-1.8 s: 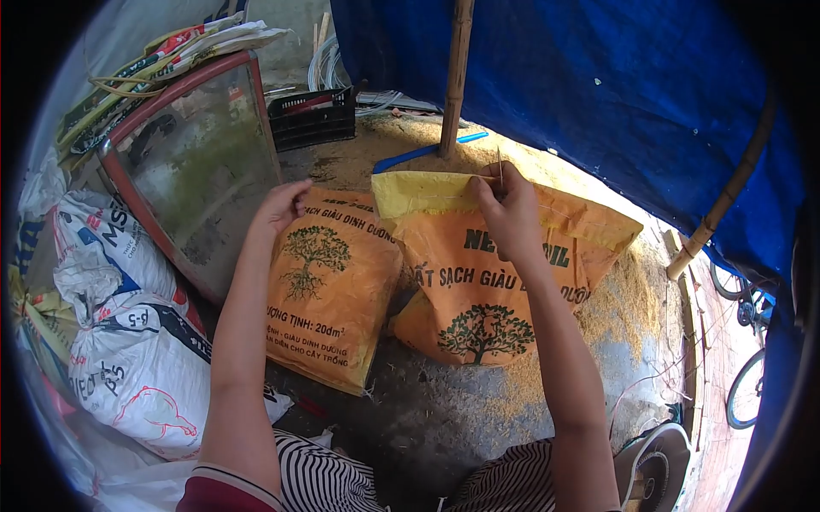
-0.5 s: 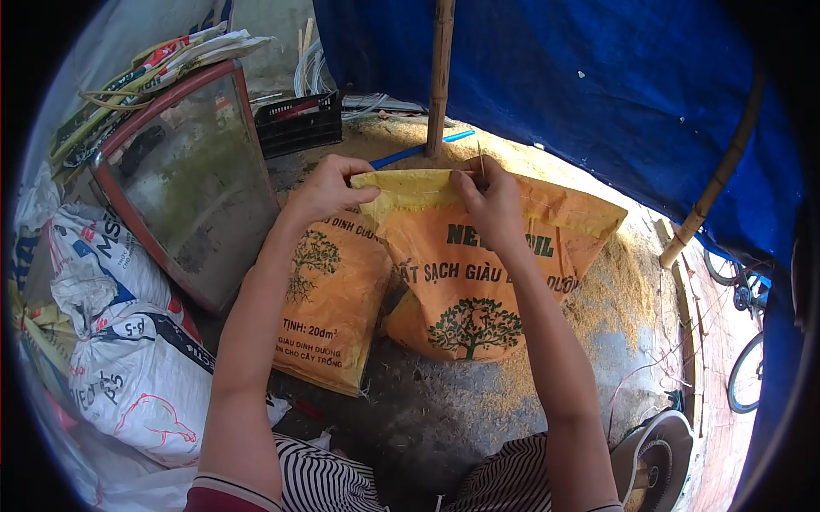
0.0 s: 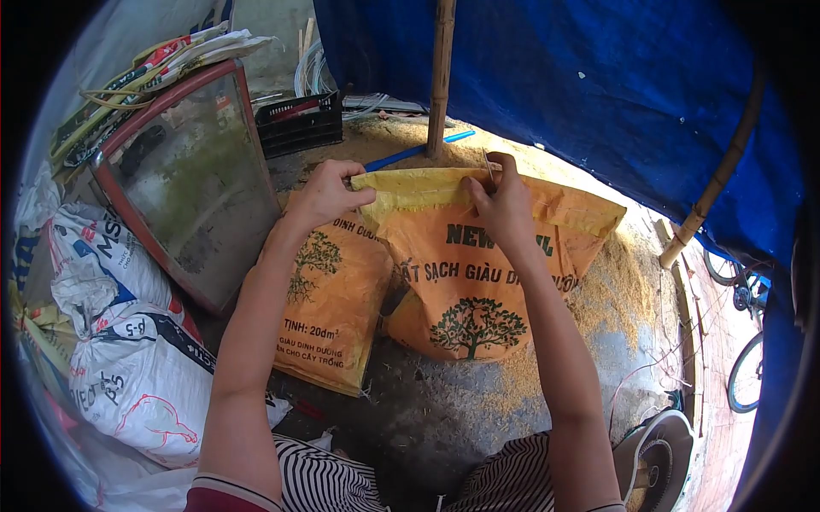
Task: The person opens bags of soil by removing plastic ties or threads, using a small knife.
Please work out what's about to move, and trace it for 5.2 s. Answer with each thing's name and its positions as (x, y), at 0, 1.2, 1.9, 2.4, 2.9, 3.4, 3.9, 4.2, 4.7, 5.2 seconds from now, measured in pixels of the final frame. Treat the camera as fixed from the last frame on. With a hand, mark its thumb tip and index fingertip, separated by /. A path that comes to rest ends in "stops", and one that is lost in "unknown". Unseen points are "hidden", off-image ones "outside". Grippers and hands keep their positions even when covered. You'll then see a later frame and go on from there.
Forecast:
small knife: (492, 172) (421, 169) (425, 162) (539, 176) (537, 173) (540, 175) (539, 173) (539, 175) (405, 209) (399, 214)
white stitching thread: hidden hidden hidden (335, 166) (351, 183) (369, 202) hidden hidden hidden hidden
left hand: (369, 195)/(364, 189) (376, 189)/(368, 189) (374, 203)/(359, 198) (310, 155)/(307, 163) (404, 194)/(381, 190) (372, 184)/(363, 184) (379, 179)/(377, 169) (396, 197)/(390, 175) (395, 187)/(395, 180) (384, 182)/(383, 185)
right hand: (470, 181)/(485, 170) (414, 197)/(419, 162) (403, 189)/(418, 169) (513, 193)/(520, 186) (514, 188)/(522, 184) (516, 187)/(523, 182) (515, 187)/(520, 182) (515, 188)/(522, 181) (388, 225)/(403, 223) (376, 219)/(390, 216)

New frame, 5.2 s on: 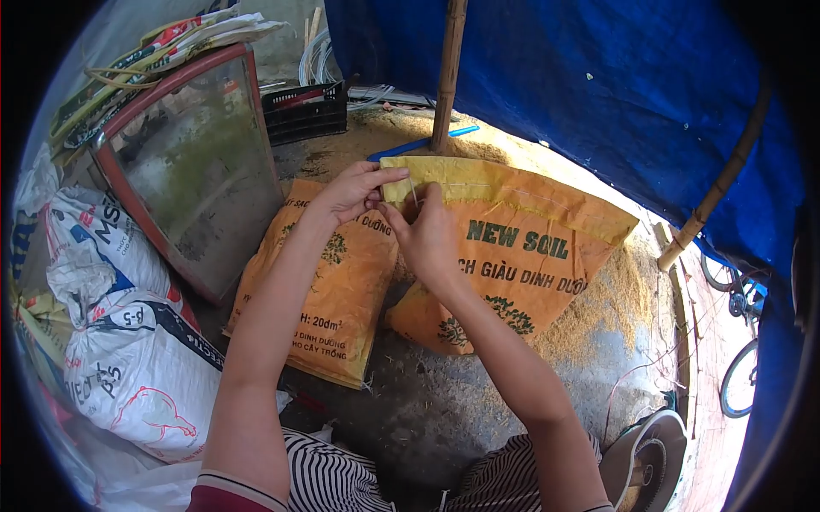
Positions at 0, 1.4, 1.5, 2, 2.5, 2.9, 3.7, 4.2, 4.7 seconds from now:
small knife: (416, 205) (378, 212) (381, 214) (530, 168) (543, 170) (540, 169) (440, 236) (430, 235) (434, 228)
white stitching thread: hidden hidden hidden (392, 191) (385, 172) hidden hidden hidden hidden
left hand: (402, 172)/(400, 175) (391, 189)/(386, 189) (393, 196)/(391, 192) (394, 182)/(384, 181) (367, 175)/(360, 175) (314, 178)/(311, 161) (401, 181)/(404, 176) stops
right hand: (394, 209)/(407, 207) (375, 218)/(378, 212) (373, 219)/(379, 209) (511, 191)/(525, 190) (520, 187)/(535, 188) (517, 187)/(530, 183) (422, 219)/(410, 215) (412, 208)/(396, 214) (418, 202)/(402, 200)

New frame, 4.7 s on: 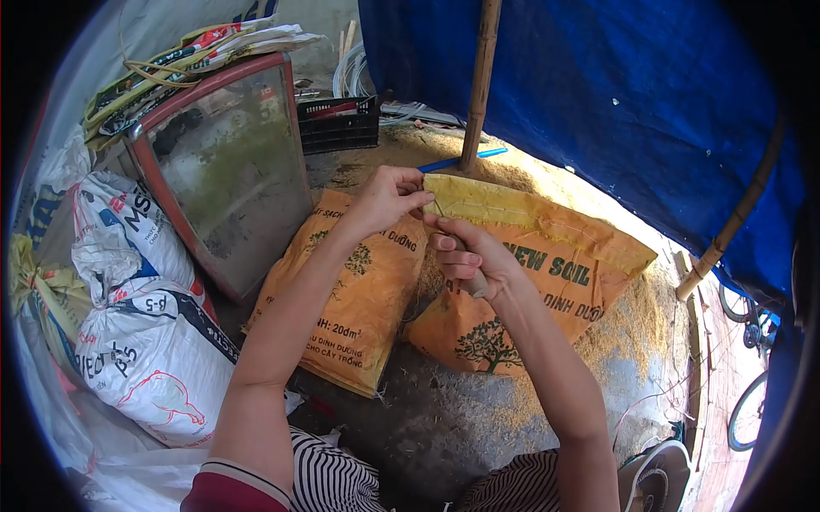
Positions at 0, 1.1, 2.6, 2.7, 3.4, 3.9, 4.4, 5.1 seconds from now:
orange soil bag with yellow stitched hem: (518, 274) (529, 279) (530, 290) stops
small knife: (457, 246) (457, 224) (451, 243) stops
left hand: (432, 196)/(431, 195) (443, 195)/(440, 192) (435, 201)/(445, 209) (432, 202)/(447, 206) (435, 221)/(425, 200) (433, 213)/(423, 192) (430, 213)/(423, 193) (435, 189)/(433, 182)
right hand: (444, 220)/(429, 217) (449, 228)/(455, 221) (436, 243)/(433, 251) (433, 243)/(431, 251) (428, 245)/(432, 242) (432, 245)/(430, 241) (431, 250)/(430, 244) (438, 249)/(429, 247)

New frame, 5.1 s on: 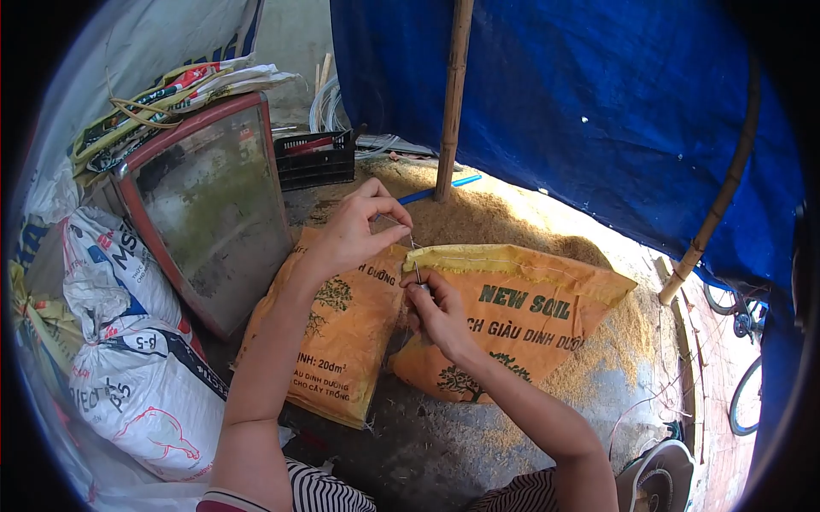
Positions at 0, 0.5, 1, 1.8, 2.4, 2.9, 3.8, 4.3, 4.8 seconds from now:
small knife: (423, 285) (433, 287) (435, 287) (438, 287) (432, 284) (429, 285) (438, 286) (442, 281) (441, 279)
left hand: (405, 231)/(403, 225) (414, 237)/(416, 226) (417, 248)/(420, 249) (394, 222)/(393, 220) (394, 243)/(392, 232) (391, 243)/(388, 235) (411, 247)/(406, 240) (401, 238)/(399, 233) (405, 249)/(410, 237)
right hand: (411, 287)/(403, 285) (423, 288)/(415, 286) (430, 288)/(423, 283) (431, 293)/(423, 288) (423, 284)/(414, 285) (421, 286)/(411, 289) (431, 291)/(425, 287) stops

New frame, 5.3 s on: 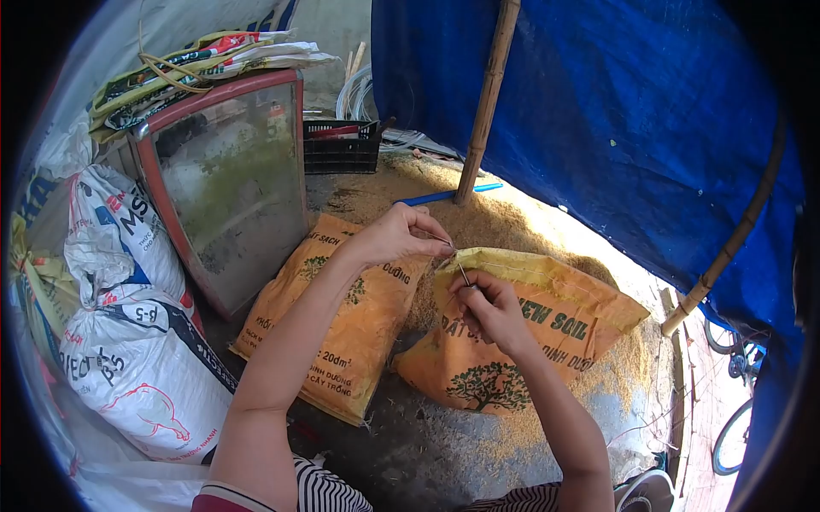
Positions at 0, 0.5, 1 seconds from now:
small knife: (470, 287) (471, 304) (472, 305)
left hand: (446, 254)/(447, 245) (444, 247)/(442, 237) (447, 247)/(437, 231)
right hand: (464, 291)/(452, 292) (463, 279)/(453, 275) (473, 286)/(458, 258)

